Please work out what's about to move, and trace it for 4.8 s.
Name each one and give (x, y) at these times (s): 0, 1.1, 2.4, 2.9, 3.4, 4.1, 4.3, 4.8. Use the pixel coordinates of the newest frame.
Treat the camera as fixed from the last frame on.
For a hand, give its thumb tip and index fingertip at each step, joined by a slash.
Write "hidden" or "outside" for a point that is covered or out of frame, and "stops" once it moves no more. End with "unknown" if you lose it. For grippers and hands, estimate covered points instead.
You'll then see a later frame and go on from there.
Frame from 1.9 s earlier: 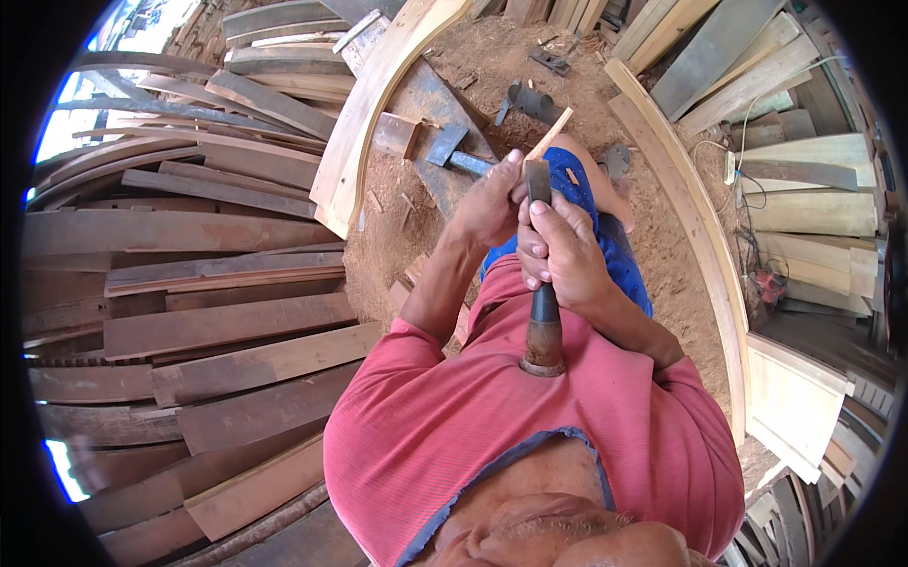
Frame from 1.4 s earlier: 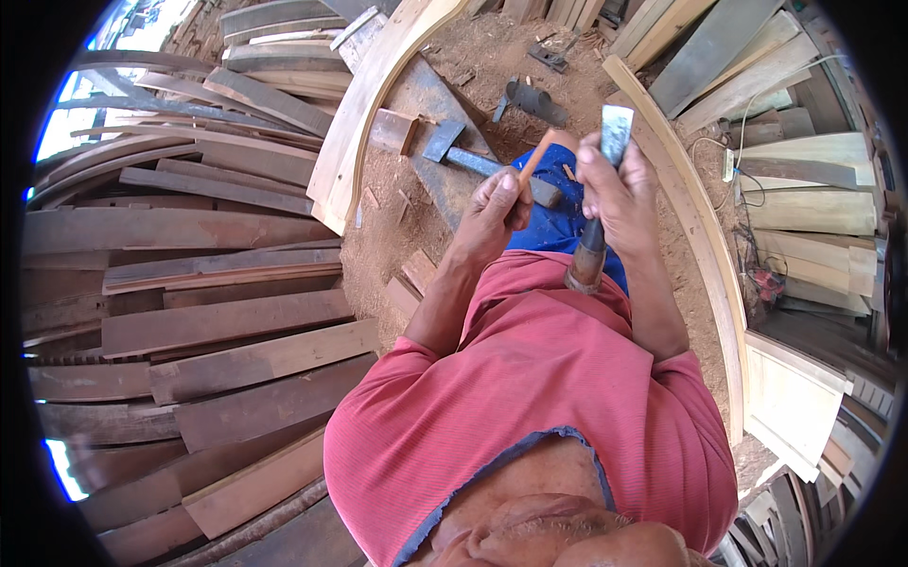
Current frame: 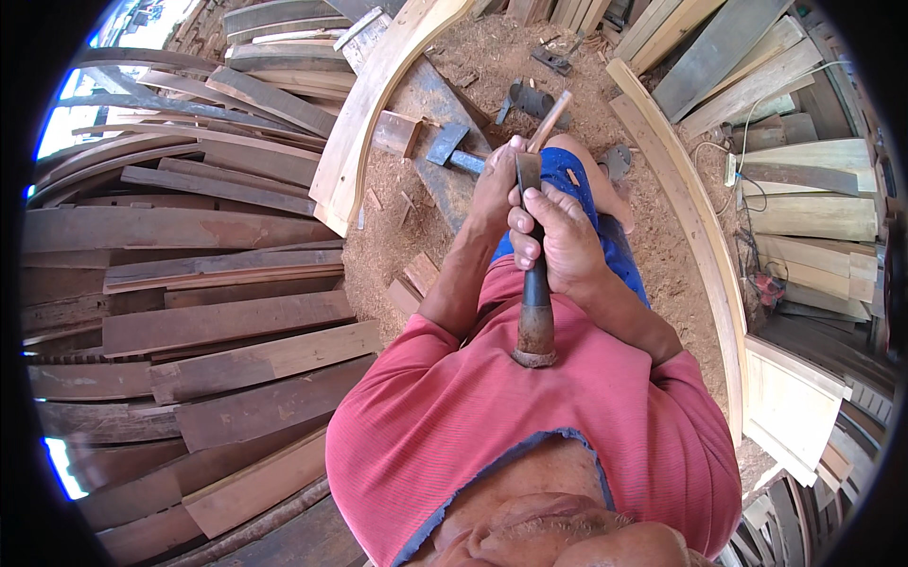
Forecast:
wood-handled chisel: (533, 259) (604, 199) (580, 260) (605, 199) (610, 183) (535, 249) (528, 266) (590, 270)
thin wooden peg: (548, 123) (564, 195) (534, 203) (564, 183) (559, 181) (526, 109) (539, 127) (550, 225)
left hand: (513, 137)/(531, 168) (539, 192)/(564, 225) (514, 208)/(519, 242) (541, 189)/(559, 215) (535, 180)/(550, 214) (492, 127)/(518, 159) (504, 135)/(523, 172) (525, 223)/(520, 258)
right hand: (535, 190)/(521, 199) (584, 156)/(582, 159) (600, 191)/(580, 206) (585, 158)/(581, 162) (585, 142)/(587, 148) (536, 176)/(520, 184) (524, 198)/(510, 210) (621, 219)/(596, 223)

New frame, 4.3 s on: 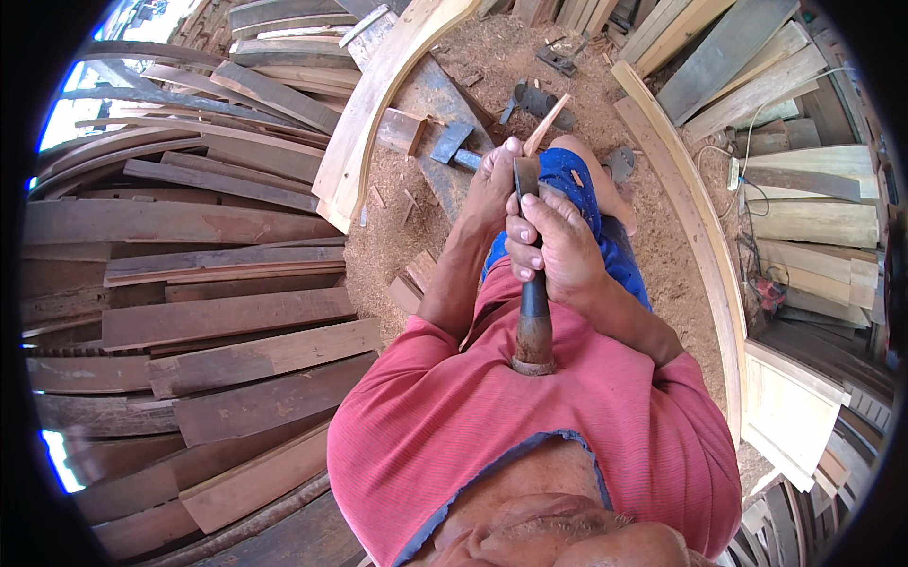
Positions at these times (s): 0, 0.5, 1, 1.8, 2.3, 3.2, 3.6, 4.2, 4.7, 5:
wood-handled chisel: (532, 265) (595, 269) (608, 201) (535, 262) (587, 271) (595, 217) (600, 209) (547, 270) (563, 243) (545, 267)
thin wooden peg: (545, 126) (554, 224) (567, 187) (558, 124) (558, 222) (552, 188) (570, 180) (549, 163) (533, 146) (553, 153)
left hand: (509, 134)/(528, 171) (529, 222)/(523, 257) (537, 184)/(557, 221) (518, 128)/(533, 164) (528, 211)/(530, 246) (514, 207)/(521, 227) (552, 189)/(563, 213) (533, 177)/(529, 193) (515, 155)/(534, 182) (533, 176)/(534, 182)
right hand: (529, 196)/(515, 208) (627, 218)/(601, 223) (587, 158)/(583, 162) (538, 190)/(523, 198) (607, 205)/(588, 212) (584, 168)/(579, 165) (602, 162)/(591, 157) (554, 201)/(539, 215) (579, 174)/(564, 181) (548, 200)/(533, 215)

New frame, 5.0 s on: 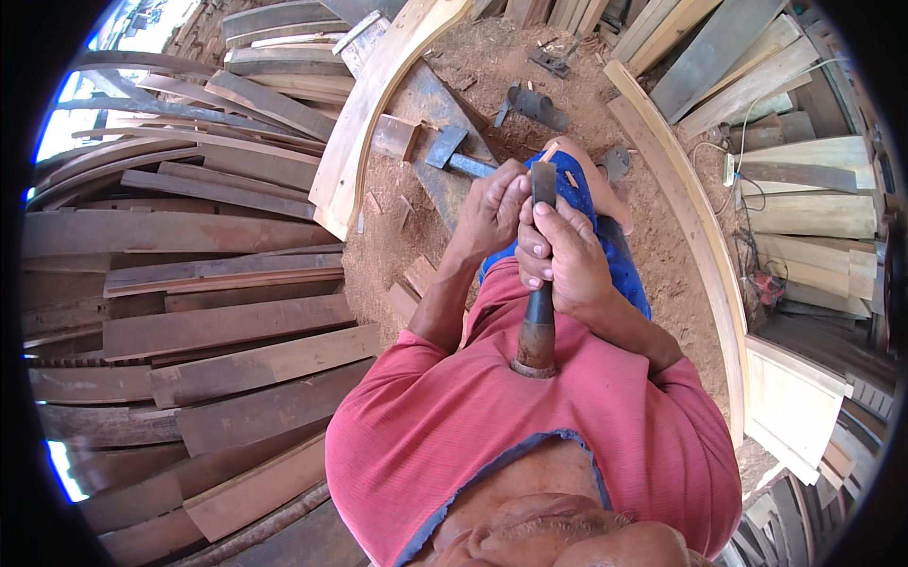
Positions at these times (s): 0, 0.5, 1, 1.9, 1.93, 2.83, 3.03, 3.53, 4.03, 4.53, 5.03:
wood-handled chisel: (541, 269) (559, 251) (595, 275) (603, 197) (603, 193) (544, 272) (554, 269) (584, 259) (554, 267) (545, 266) (592, 219)
thin wooden peg: (546, 156) (526, 155) (546, 223) (563, 190) (563, 185) (554, 139) (550, 140) (549, 220) (546, 179) (547, 148) (523, 184)
left hand: (526, 179)/(528, 185) (509, 168)/(525, 189) (530, 230)/(529, 241) (539, 197)/(556, 225) (539, 194)/(556, 223) (527, 160)/(526, 179) (530, 166)/(529, 181) (529, 227)/(528, 248) (525, 192)/(526, 206) (514, 179)/(516, 196) (494, 201)/(513, 233)
right hand: (542, 203)/(528, 218) (571, 179)/(557, 191) (631, 208)/(609, 225) (584, 157)/(576, 159) (586, 154)/(577, 156) (544, 204)/(529, 214) unknown

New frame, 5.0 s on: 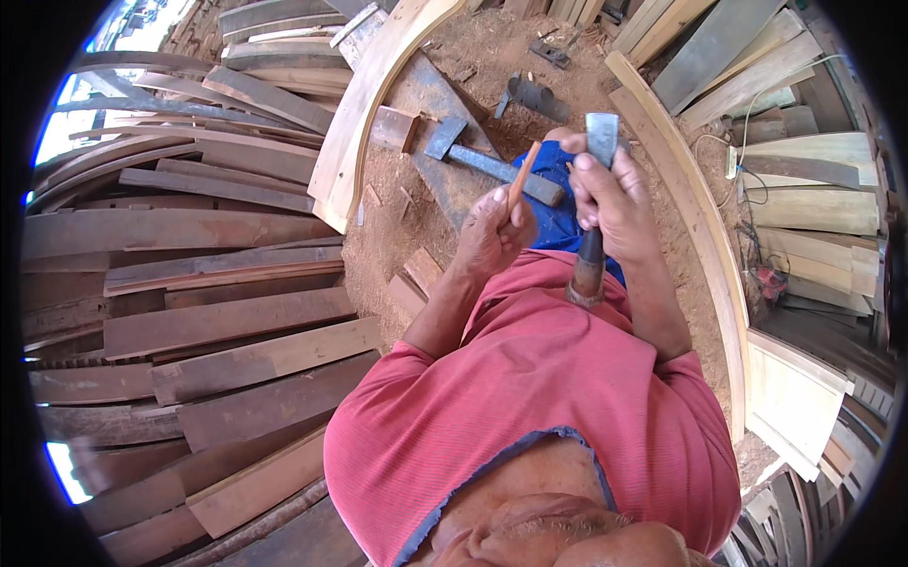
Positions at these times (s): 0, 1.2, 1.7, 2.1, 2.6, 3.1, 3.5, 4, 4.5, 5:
wood-handled chisel: (593, 210) (531, 258) (564, 245) (537, 262) (546, 245) (582, 258) (540, 247) (545, 262) (544, 254) (556, 246)
thin wooden peg: (522, 174) (546, 125) (520, 155) (551, 136) (533, 118) (553, 219) (543, 110) (552, 136) (551, 139) (521, 161)
left hand: (493, 191)/(513, 224) (514, 139)/(526, 161) (504, 172)/(519, 201) (516, 164)/(520, 186) (509, 137)/(525, 161) (532, 211)/(529, 229) (512, 129)/(527, 153) (525, 165)/(527, 180) (517, 173)/(522, 180) (494, 174)/(512, 205)
right hand: (585, 155)/(571, 152) (530, 192)/(514, 199) (578, 173)/(561, 183) (543, 194)/(527, 205) (549, 172)/(538, 179) (596, 200)/(581, 207) (542, 175)/(531, 183) (545, 194)/(532, 205) (547, 185)/(535, 195) (570, 174)/(554, 176)

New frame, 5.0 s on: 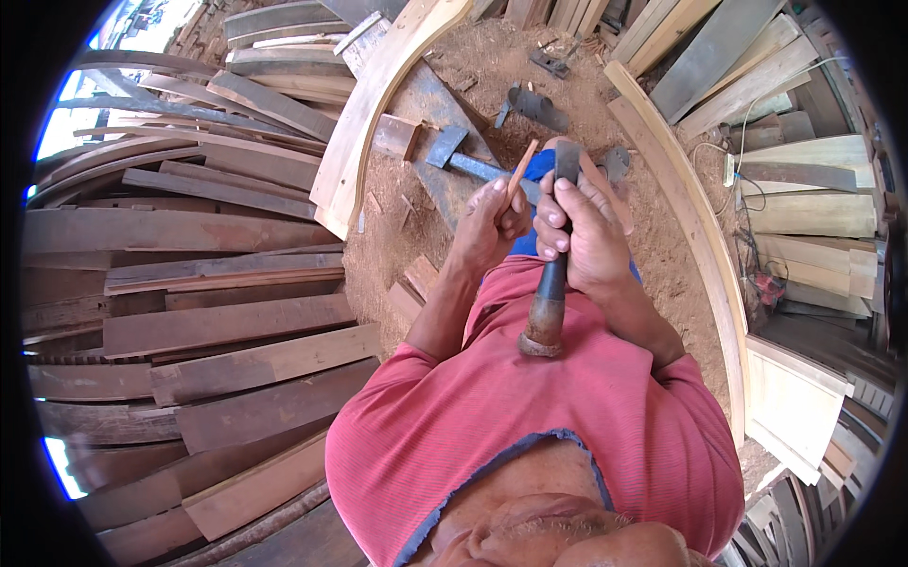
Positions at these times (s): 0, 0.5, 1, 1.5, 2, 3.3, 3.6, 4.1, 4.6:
wood-handled chisel: (555, 251) (584, 207) (546, 262) (598, 201) (593, 201) (602, 236) (624, 211) (626, 201) (546, 265)
thin wooden peg: (521, 169) (552, 191) (557, 152) (555, 181) (553, 166) (538, 181) (567, 191) (579, 186) (567, 139)
left hand: (495, 181)/(512, 212) (530, 188)/(547, 216) (525, 176)/(530, 196) (535, 196)/(538, 205) (534, 178)/(548, 203) (526, 207)/(522, 211) (564, 202)/(561, 202) (552, 188)/(566, 220) (533, 152)/(543, 172)
right hand: (568, 180)/(553, 183) (583, 157)/(571, 156) (554, 193)/(541, 202) (578, 161)/(578, 166) (605, 143)/(589, 135) (609, 172)/(604, 171) (601, 166)/(603, 171) (611, 154)/(607, 163) (551, 195)/(534, 201)

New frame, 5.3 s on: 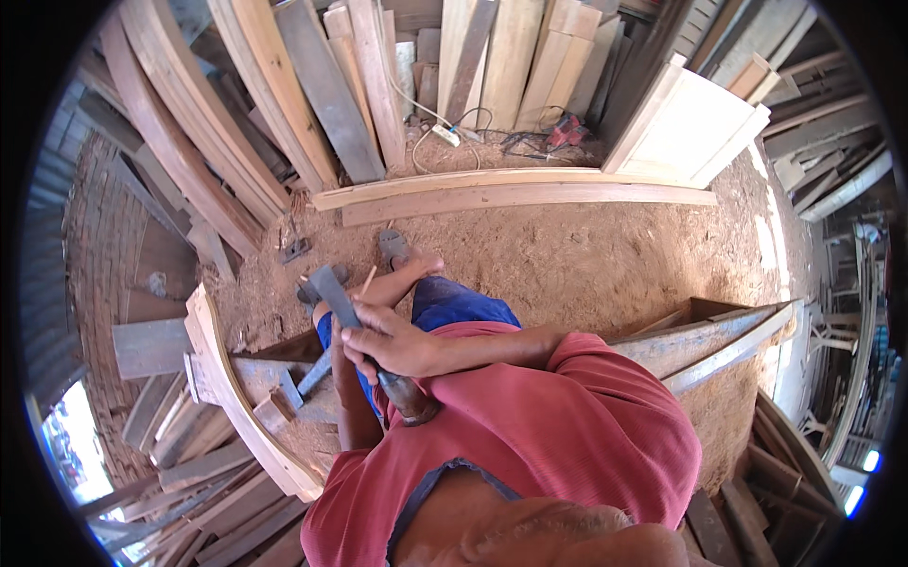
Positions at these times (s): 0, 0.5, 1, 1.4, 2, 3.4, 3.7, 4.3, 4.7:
wood-handled chisel: (367, 347) (375, 351) (371, 332) (337, 320) (345, 419) (353, 318) (377, 300) (464, 248) (524, 287)
thin wooden peg: (367, 282) (398, 289) (324, 317) (327, 338) (283, 339) (344, 385) (336, 384) (356, 254) (412, 189)
left hand: (365, 314)/(366, 321) (394, 324)/(392, 334) (321, 336)/(347, 339) (321, 353)/(344, 351) (281, 362)/(299, 364) (346, 397)/(357, 394) (340, 395)/(352, 393) (351, 265)/(356, 274) (406, 200)/(399, 206)
right hand: (343, 330)/(343, 334) (349, 335)/(359, 347) (340, 319)/(339, 321) (308, 321)/(312, 319) (312, 400)/(315, 409) (339, 328)/(334, 312) (356, 303)/(361, 299) (452, 244)/(461, 243) (513, 276)/(517, 288)

